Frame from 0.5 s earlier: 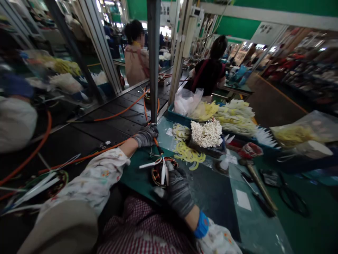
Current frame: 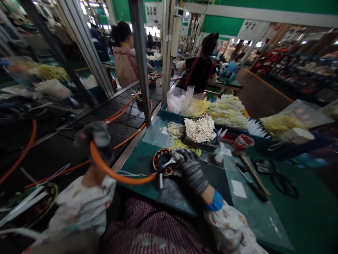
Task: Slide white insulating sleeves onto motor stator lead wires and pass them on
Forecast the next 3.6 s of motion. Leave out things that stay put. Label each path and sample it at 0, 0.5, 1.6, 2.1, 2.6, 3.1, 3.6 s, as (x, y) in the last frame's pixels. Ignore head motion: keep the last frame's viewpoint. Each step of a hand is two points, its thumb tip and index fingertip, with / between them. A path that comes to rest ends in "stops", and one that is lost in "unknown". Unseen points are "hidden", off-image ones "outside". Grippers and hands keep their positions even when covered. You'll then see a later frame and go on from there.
motor stator with orange cable and white sleeves: (165, 162) (179, 172) (174, 173) (174, 175) (175, 173) (174, 169) (175, 169)
right hand: (171, 168)/(170, 154) (190, 215)/(191, 213) (187, 185)/(191, 174) (205, 183)/(204, 178) (186, 169)/(183, 166) (187, 174)/(184, 168) (189, 206)/(184, 199)

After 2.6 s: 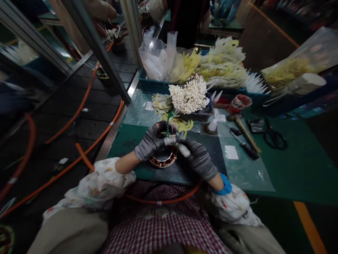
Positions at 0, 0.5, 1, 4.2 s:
left hand: (179, 138)/(172, 132) (175, 161)/(189, 162) (181, 174)/(182, 165) (163, 141)/(162, 138)
right hand: (176, 146)/(173, 142) (178, 150)/(175, 144) (179, 184)/(174, 178) (158, 160)/(154, 155)

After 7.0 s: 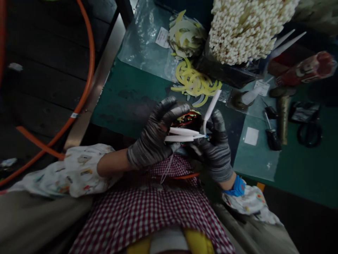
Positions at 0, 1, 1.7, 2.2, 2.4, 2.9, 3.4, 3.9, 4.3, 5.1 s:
motor stator with orange cable and white sleeves: (186, 128) (195, 123) (178, 112) (177, 112) (177, 112) (178, 113) (178, 112) (174, 115) (174, 115) (170, 115)
thin white cable tie: hidden hidden hidden hidden hidden (223, 134) (180, 124) (184, 118) hidden hidden
left hand: (184, 140)/(189, 108) (187, 135)/(203, 109) (175, 122)/(181, 118) unknown
right hand: (191, 139)/(210, 114) (187, 138)/(187, 121) (190, 116)/(179, 113) (231, 75)/(243, 64) (230, 64)/(235, 65) (290, 104)/(286, 108) (189, 153)/(183, 144) (185, 113)/(178, 115) (187, 121)/(185, 118) (185, 102)/(181, 105)

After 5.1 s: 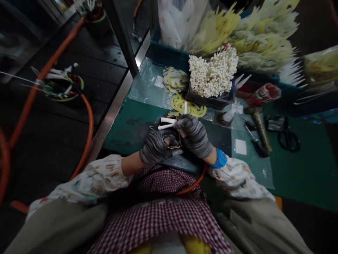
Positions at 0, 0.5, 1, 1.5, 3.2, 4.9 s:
motor stator with orange cable and white sleeves: (170, 134) (172, 131) (168, 130) (170, 125) stops
thin white cable tie: hidden hidden (180, 123) (188, 116) (186, 115) (189, 120)
thin white cable tie: hidden hidden hidden hidden (171, 147) (173, 136)
left hand: (181, 146)/(178, 140) (161, 142)/(169, 141) (162, 138)/(163, 130) (169, 138)/(165, 133) (167, 140)/(164, 133) (170, 138)/(168, 131)
right hand: (181, 123)/(178, 125) (172, 126)/(168, 118) (190, 123)/(185, 120) (194, 88)/(194, 85) (178, 164)/(172, 159) (172, 144)/(173, 141)

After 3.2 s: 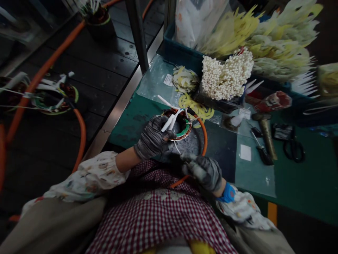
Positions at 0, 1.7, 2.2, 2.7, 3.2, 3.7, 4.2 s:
motor stator with orange cable and white sleeves: (177, 125) (178, 126) (175, 126) (176, 125) (176, 125) (176, 144) (178, 144)
small white glue bottle with nozzle: (236, 120) (236, 120) (236, 120) (235, 117) (192, 145) (185, 160) (191, 161)
thin white cable tie: (192, 117) (196, 122) (191, 118) (185, 113) (186, 114) (196, 166) (198, 162)
thin white cable tie: (177, 147) (179, 137) (179, 131) (174, 135) (170, 138) (178, 170) (179, 170)
left hand: (171, 141)/(169, 133) (175, 138)/(173, 132) (175, 141)/(169, 136) (182, 120)/(177, 115) (180, 119)/(180, 109) (172, 153)/(178, 142) (176, 151)/(185, 142)
right hand: (183, 165)/(177, 160) (178, 145)/(179, 142) (183, 118)/(180, 119) (233, 120)/(237, 119) (190, 149)/(194, 143) (180, 163)/(182, 154) (185, 160)/(183, 156)

